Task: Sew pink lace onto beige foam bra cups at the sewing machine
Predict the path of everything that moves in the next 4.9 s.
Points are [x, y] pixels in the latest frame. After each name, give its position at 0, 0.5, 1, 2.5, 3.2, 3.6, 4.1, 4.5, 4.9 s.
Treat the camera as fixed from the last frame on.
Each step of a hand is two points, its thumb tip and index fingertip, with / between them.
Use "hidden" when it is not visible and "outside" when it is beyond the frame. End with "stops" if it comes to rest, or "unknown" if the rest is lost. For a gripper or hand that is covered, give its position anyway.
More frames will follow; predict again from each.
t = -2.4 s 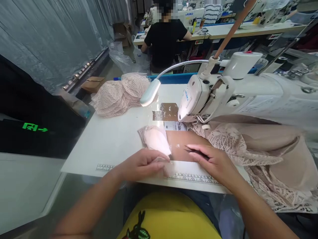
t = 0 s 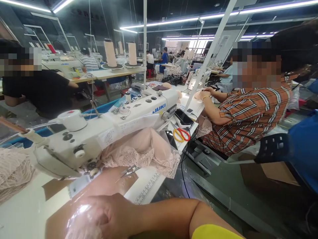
beige foam bra cup with pink lace: [83, 226] outside outside outside outside outside outside outside outside
right hand: outside/[79, 205] outside outside outside outside outside outside outside [98, 191]/[104, 191]

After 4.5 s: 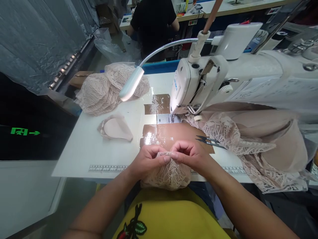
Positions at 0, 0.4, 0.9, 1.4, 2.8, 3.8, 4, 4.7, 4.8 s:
beige foam bra cup with pink lace: [167, 172] [162, 148] [158, 131] [159, 129] [145, 125] [120, 128] [114, 124] stops
beige foam bra cup with pink lace: hidden hidden hidden hidden hidden hidden [162, 170] [164, 175] [164, 177]
left hand: [171, 157]/[167, 161] [140, 116]/[139, 120] [175, 135]/[171, 140] [171, 126]/[175, 123] [147, 134]/[144, 115] [131, 142]/[128, 131] [155, 179]/[162, 148] [138, 210]/[151, 146] [145, 178]/[149, 142]
right hand: [169, 155]/[173, 158] [195, 134]/[194, 138] [180, 134]/[176, 138] [182, 130]/[172, 125] [179, 129]/[172, 125] unknown

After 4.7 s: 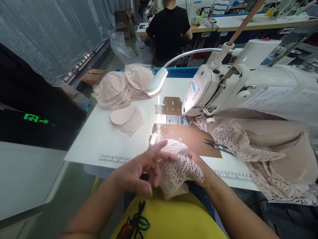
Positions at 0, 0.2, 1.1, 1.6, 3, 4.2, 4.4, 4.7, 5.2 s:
beige foam bra cup with pink lace: [176, 167] [175, 170] [173, 154] [184, 160] [176, 165] [166, 127] [165, 128] [166, 130] [166, 122]
left hand: [156, 190]/[166, 139] [159, 168]/[162, 138] [151, 141]/[160, 140] [171, 170]/[169, 167] [175, 150]/[177, 152] [192, 135]/[187, 138] [192, 140]/[186, 144] [184, 130]/[184, 131] [182, 126]/[184, 124]
right hand: [173, 158]/[167, 156] [177, 169]/[174, 165] [193, 148]/[191, 157] [212, 147]/[203, 149] [180, 151]/[185, 159] [193, 130]/[184, 131] [189, 135]/[183, 136] [192, 135]/[182, 133] [192, 132]/[181, 125]

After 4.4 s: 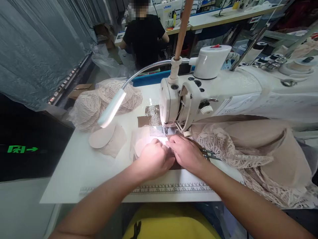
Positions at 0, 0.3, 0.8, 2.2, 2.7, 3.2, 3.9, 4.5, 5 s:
beige foam bra cup with pink lace: [146, 145] [149, 147] [149, 137] [158, 135] [156, 137] [156, 153] [145, 168] [146, 162] [155, 163]
left hand: [174, 157]/[168, 163] [166, 145]/[167, 144] [165, 139]/[167, 136] unknown
right hand: [173, 147]/[168, 149] [177, 146]/[168, 145] [177, 142]/[165, 137] [170, 146]/[166, 140] [168, 146]/[164, 143] [162, 167]/[167, 168] [167, 154]/[164, 154] [167, 154]/[165, 154] [172, 145]/[167, 144]

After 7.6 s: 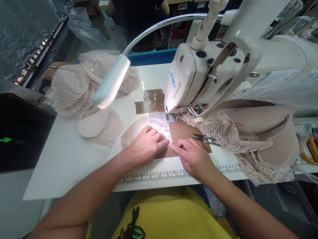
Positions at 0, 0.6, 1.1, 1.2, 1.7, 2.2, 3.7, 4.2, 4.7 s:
beige foam bra cup with pink lace: [148, 133] [146, 133] [146, 133] [146, 133] [147, 130] [148, 126] [154, 142] stops
left hand: [161, 145]/[168, 141] [164, 145]/[170, 138] [162, 139]/[168, 132] [162, 139]/[168, 132] [161, 136]/[168, 125] [157, 130]/[168, 120] [159, 128]/[155, 130] [158, 132]/[156, 134] [159, 134]/[167, 126]
right hand: [182, 150]/[169, 146] [183, 146]/[171, 142] [183, 146]/[171, 142] [182, 146]/[172, 142] [181, 142]/[172, 140] [180, 136]/[172, 136] [177, 124]/[170, 122] [178, 125]/[170, 122] [177, 129]/[168, 127]

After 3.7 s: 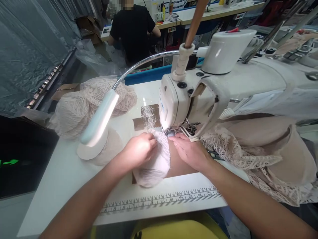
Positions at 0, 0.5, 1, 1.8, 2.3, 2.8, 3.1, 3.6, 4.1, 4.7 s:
beige foam bra cup with pink lace: [153, 161] [154, 161] [155, 162] [152, 153] [151, 145] [149, 140] [149, 139] [146, 136] stops
left hand: [157, 146]/[153, 148] [156, 149]/[155, 152] [159, 152]/[166, 142] [160, 149]/[166, 138] [162, 146]/[167, 140] [160, 143]/[165, 137] [159, 142]/[165, 136] [163, 153]/[167, 144] [162, 149]/[167, 140] [163, 148]/[165, 138]

